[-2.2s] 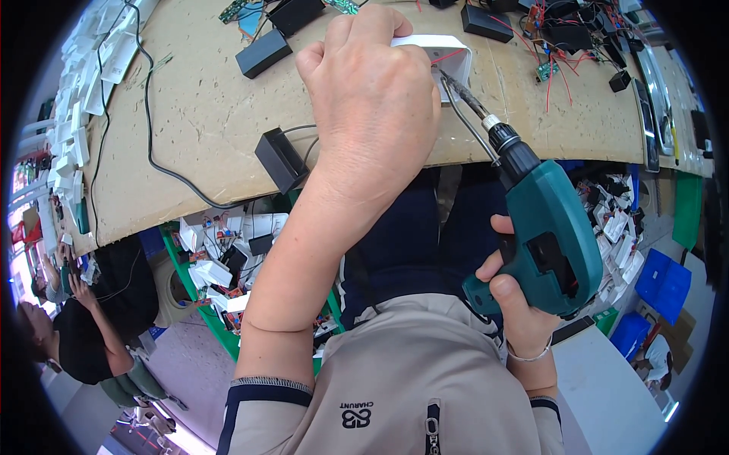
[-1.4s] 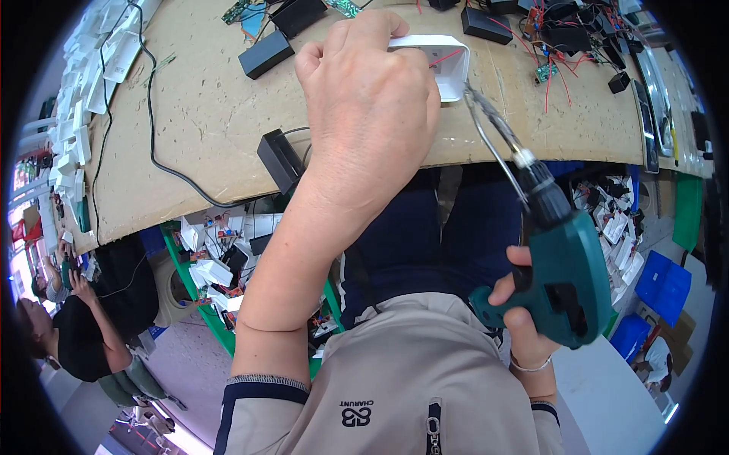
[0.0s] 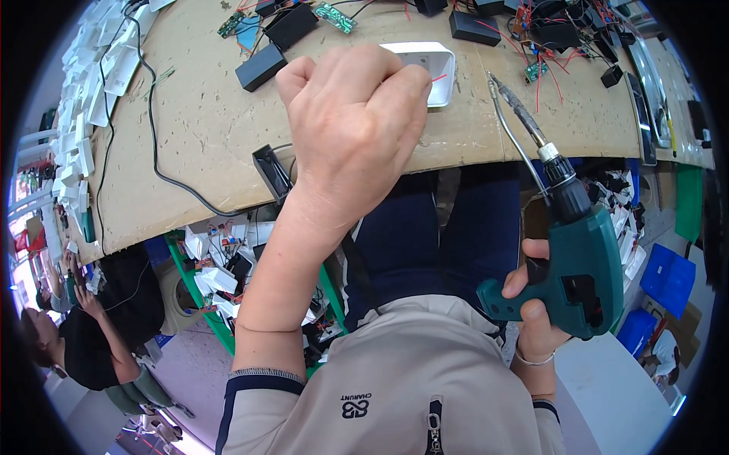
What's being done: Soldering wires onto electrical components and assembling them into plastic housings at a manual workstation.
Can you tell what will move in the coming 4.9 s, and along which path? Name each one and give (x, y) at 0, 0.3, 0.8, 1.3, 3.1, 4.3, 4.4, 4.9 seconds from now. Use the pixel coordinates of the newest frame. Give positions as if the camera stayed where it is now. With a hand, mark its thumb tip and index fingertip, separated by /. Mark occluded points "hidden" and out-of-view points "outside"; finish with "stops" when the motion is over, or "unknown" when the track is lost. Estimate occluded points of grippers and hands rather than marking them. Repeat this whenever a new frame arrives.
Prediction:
teal soldering gun: (579, 250) (554, 248) (531, 243) (522, 226) (517, 205) (516, 206) (516, 206) (525, 227)
left hand: (409, 95)/(411, 90) (404, 76)/(398, 68) (427, 56)/(420, 55) (425, 60)/(418, 58) (424, 53)/(416, 55) stops
right hand: (530, 300)/(553, 231) (507, 297)/(527, 232) (476, 301)/(501, 236) (468, 280)/(484, 226) (461, 257)/(481, 228) unknown

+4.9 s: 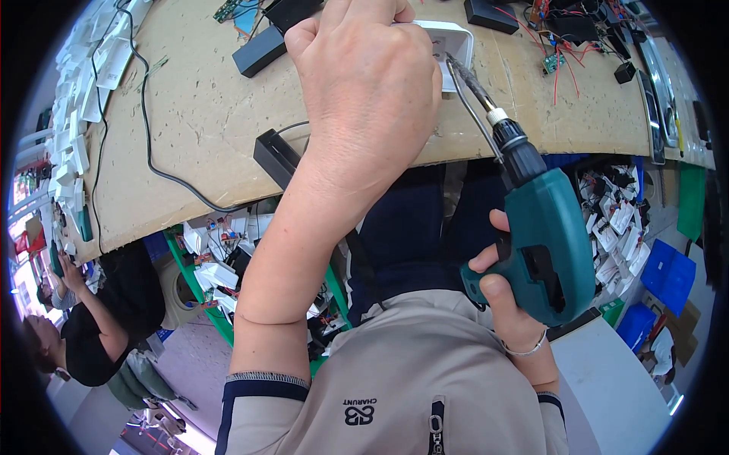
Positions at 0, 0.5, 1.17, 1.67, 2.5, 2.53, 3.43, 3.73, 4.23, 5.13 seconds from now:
teal soldering gun: (542, 225) (576, 245) (589, 244) (612, 248) (612, 224) (611, 221) (617, 201) (620, 216) (618, 216) (542, 87)
white plastic housing: (435, 51) (423, 48) (402, 40) (407, 155) hidden hidden hidden hidden hidden hidden
black box and circuit board with red wires: (279, 157) (271, 154) (292, 185) (267, 187) hidden hidden hidden hidden hidden hidden
white plastic housing: hidden hidden hidden hidden outside outside (288, 17) (405, 84) (367, 54) (411, 84)
black box and circuit board with red wires: (288, 11) (288, 11) (288, 11) (288, 11) (288, 11) (288, 11) (288, 11) (288, 11) (295, 24) (163, 175)
left hand: (440, 38)/(432, 39) (424, 53)/(413, 46) (423, 34)/(390, 0) (360, 154)/(350, 126) (205, 292)/(197, 296) (197, 284)/(191, 291) (251, 18)/(248, 2) (395, 77)/(377, 36) outside (48, 181)/(48, 128)
right hand: (480, 282)/(508, 215) (515, 290)/(544, 218) (532, 287)/(564, 216) (570, 273)/(594, 216) (579, 252)/(601, 198) (579, 250)/(600, 196) (585, 226)/(601, 175) (582, 242)/(603, 187) (579, 242)/(599, 189) (554, 122)/(501, 55)

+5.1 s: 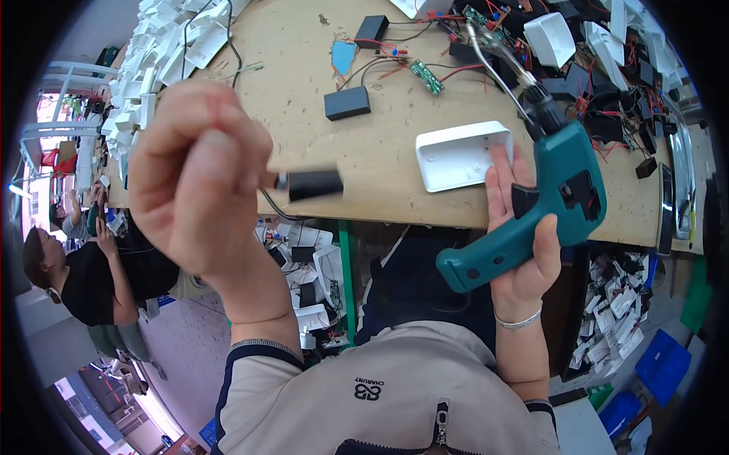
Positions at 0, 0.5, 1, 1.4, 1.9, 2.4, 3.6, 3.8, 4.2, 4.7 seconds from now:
teal soldering gun: (558, 184) (570, 217) (580, 232) (574, 222) (599, 264) (569, 321) (567, 284) stops
white plastic housing: (464, 156) (480, 161) (480, 161) (480, 161) (485, 160) hidden hidden hidden hidden hidden
black box and circuit board with red wires: (303, 184) (494, 198) (477, 215) (490, 212) (470, 194) hidden hidden hidden hidden hidden
left hand: (205, 144)/(229, 110) (482, 208)/(485, 203) (487, 223)/(490, 216) (477, 221)/(483, 216) (482, 181)/(488, 172) unknown
right hand: (556, 214)/(537, 150) (571, 248)/(557, 173) (584, 270)/(559, 190) (575, 255)/(552, 184) (578, 305)/(569, 231) (527, 355)/(548, 302) (528, 320)/(548, 276) stops

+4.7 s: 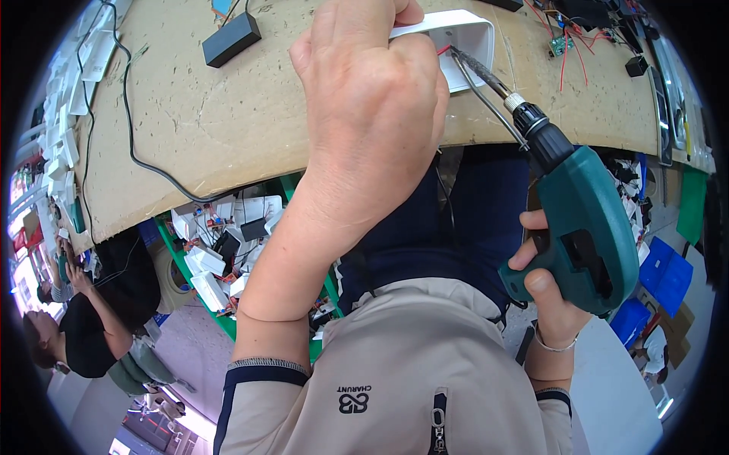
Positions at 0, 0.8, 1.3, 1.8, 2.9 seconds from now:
teal soldering gun: (579, 212) (582, 216) (581, 214) (585, 215) (617, 243)
right hand: (532, 270)/(550, 202) (538, 277)/(562, 197) (538, 277)/(559, 197) (541, 278)/(561, 197) (586, 306)/(596, 218)

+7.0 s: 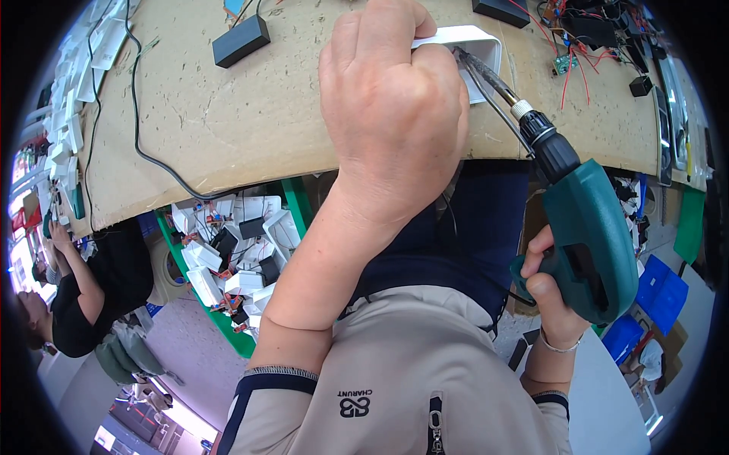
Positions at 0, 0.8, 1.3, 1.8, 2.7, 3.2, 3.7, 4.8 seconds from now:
teal soldering gun: (582, 220) (588, 245) (629, 292) (614, 274) (629, 241) (627, 232) (632, 253) (633, 257)
white plastic housing: hidden hidden (434, 115) (217, 276) hidden hidden hidden hidden
white plastic housing: hidden hidden hidden hidden outside outside (414, 73) (463, 76)
black box and circuit board with red wires: hidden hidden outside outside outside outside outside (289, 47)
right hand: (527, 277)/(555, 216) (534, 296)/(560, 222) (579, 335)/(602, 241) (576, 319)/(601, 228) (596, 279)/(611, 208) (598, 271)/(611, 198) (602, 289)/(624, 221) (604, 292)/(626, 219)

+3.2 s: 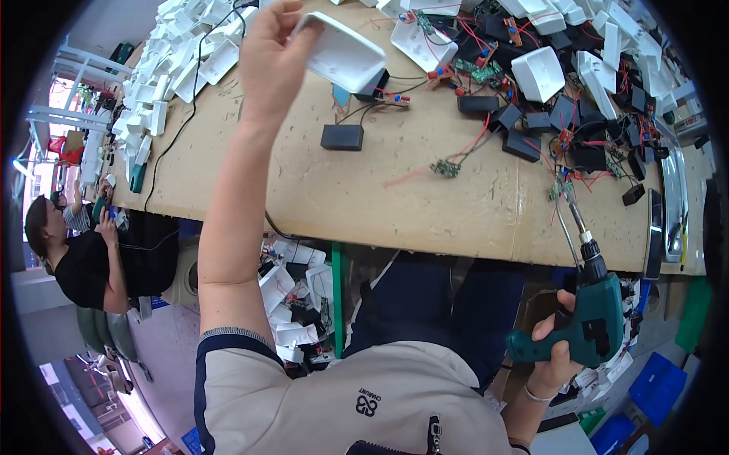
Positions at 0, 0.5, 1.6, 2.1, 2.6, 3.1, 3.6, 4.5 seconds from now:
teal soldering gun: (592, 315) (596, 331) (596, 334) (589, 336) (574, 338) (567, 333) (571, 330) (562, 242)
white plastic housing: (339, 52) (454, 193) (483, 201) stops
black box and circuit board with red wires: (445, 168) (445, 168) (381, 155) (367, 201) (353, 208) (329, 212) (342, 215) (402, 197)
left hand: (314, 31)/(314, 13) (509, 235)/(525, 224) (364, 91)/(361, 103) (320, 199)/(316, 198) (362, 219)/(345, 203) (337, 212)/(317, 198) (341, 219)/(345, 212) (473, 232)/(486, 227)
right hand: (562, 343)/(585, 291) (565, 357)/(594, 308) (567, 359)/(596, 307) (555, 367)/(582, 308) (537, 376)/(567, 307) (527, 380)/(552, 305) (531, 367)/(555, 299) (553, 258)/(554, 213)

